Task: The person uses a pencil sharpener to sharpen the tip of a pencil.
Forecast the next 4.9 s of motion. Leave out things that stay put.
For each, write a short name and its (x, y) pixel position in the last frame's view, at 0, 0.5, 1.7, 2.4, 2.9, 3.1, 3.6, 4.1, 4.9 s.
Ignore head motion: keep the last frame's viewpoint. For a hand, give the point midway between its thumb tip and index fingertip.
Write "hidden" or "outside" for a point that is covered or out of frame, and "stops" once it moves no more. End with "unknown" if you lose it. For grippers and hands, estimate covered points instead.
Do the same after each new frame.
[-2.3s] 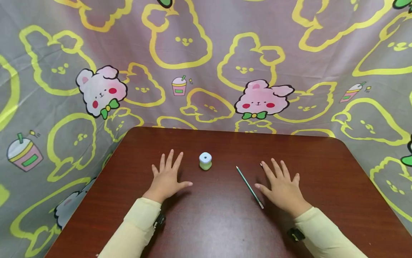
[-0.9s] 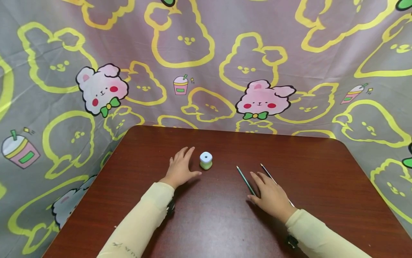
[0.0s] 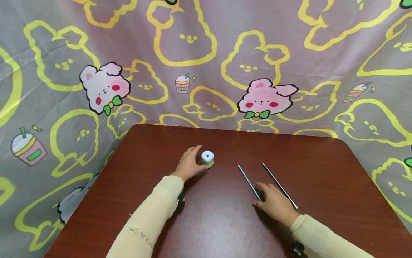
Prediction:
teal striped pencil: (252, 186) (251, 185) (253, 181) (252, 173) (254, 170) (254, 171) (253, 171) (252, 169) (248, 165)
left hand: (205, 156) (206, 157) (206, 158) (201, 157) (201, 159) (201, 160) (203, 163) (207, 165) (209, 166)
right hand: (256, 194) (254, 198) (261, 192) (265, 183) (268, 179) (267, 179) (268, 177) (267, 175) (263, 169)

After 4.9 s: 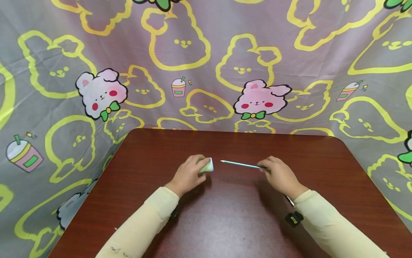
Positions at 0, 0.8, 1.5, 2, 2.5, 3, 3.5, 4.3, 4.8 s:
green and white pencil sharpener: (206, 166) (207, 167) (210, 168) (212, 170) (212, 172) (212, 170) (210, 169) (208, 171) (205, 169)
teal striped pencil: (245, 165) (239, 168) (237, 168) (237, 167) (238, 169) (238, 168) (238, 167) (235, 172) (233, 170)
left hand: (206, 167) (207, 168) (210, 170) (213, 172) (213, 173) (213, 172) (211, 171) stops
right hand: (260, 169) (254, 170) (250, 169) (249, 167) (249, 168) (247, 166) (258, 167) (254, 174) (252, 175)

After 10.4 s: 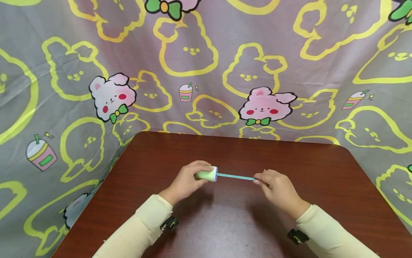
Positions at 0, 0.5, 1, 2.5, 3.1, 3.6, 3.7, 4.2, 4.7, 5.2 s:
green and white pencil sharpener: (207, 174) (206, 173) (208, 176) (209, 173) (211, 176) (211, 177) (212, 177) (215, 178) (210, 175) (213, 177)
teal striped pencil: (236, 177) (235, 175) (235, 183) (238, 176) (239, 180) (240, 179) (240, 179) (242, 186) (240, 177) (241, 183)
right hand: (252, 180) (250, 178) (252, 191) (257, 177) (256, 188) (257, 181) (258, 181) (259, 195) (260, 180) (259, 188)

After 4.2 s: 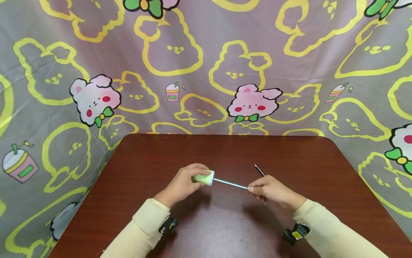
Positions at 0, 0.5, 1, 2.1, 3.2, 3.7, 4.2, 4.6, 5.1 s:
teal striped pencil: (232, 184) (230, 176) (231, 180) (230, 177) (230, 178) (231, 182) (231, 178) (231, 182) (232, 179)
right hand: (248, 192) (249, 177) (249, 184) (246, 181) (244, 180) (246, 188) (248, 179) (247, 190) (249, 179)

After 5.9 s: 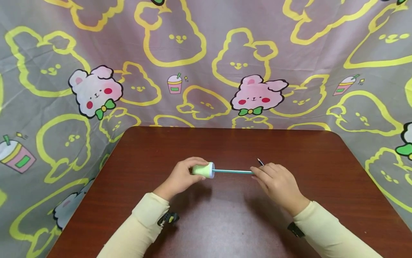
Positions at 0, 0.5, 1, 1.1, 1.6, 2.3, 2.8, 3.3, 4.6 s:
teal striped pencil: (233, 171) (234, 184) (233, 176) (233, 177) (233, 174) (233, 179) (233, 174) (232, 174) (231, 180)
right hand: (251, 173) (251, 193) (251, 177) (249, 180) (248, 179) (250, 187) (251, 176) (248, 179) (249, 191)

